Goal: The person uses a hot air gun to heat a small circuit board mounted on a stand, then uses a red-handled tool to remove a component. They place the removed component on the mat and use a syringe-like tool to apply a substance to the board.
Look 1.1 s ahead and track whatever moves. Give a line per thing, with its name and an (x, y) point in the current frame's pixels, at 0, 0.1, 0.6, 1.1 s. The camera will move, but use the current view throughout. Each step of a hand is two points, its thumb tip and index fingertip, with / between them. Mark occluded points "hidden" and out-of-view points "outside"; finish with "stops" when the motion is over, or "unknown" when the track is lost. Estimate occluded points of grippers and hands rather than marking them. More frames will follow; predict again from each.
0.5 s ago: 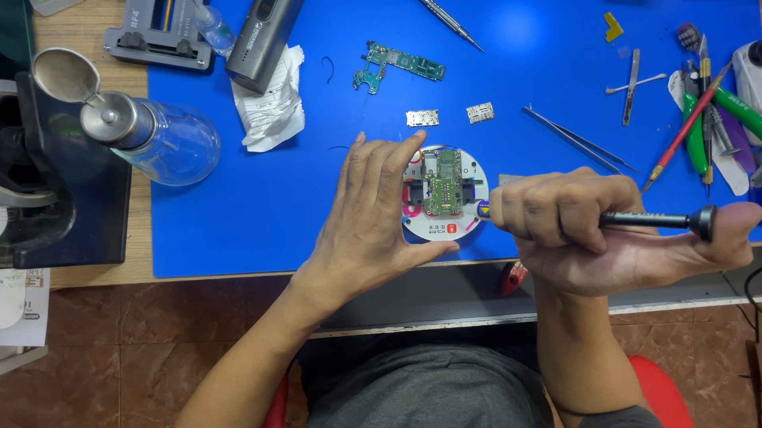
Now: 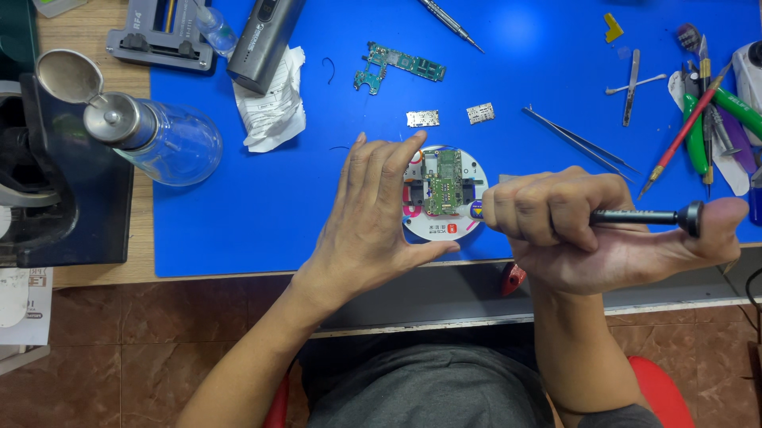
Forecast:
right hand: (688, 229)/(586, 242) (671, 225)/(586, 241) (642, 203)/(582, 234) (632, 205)/(588, 235)

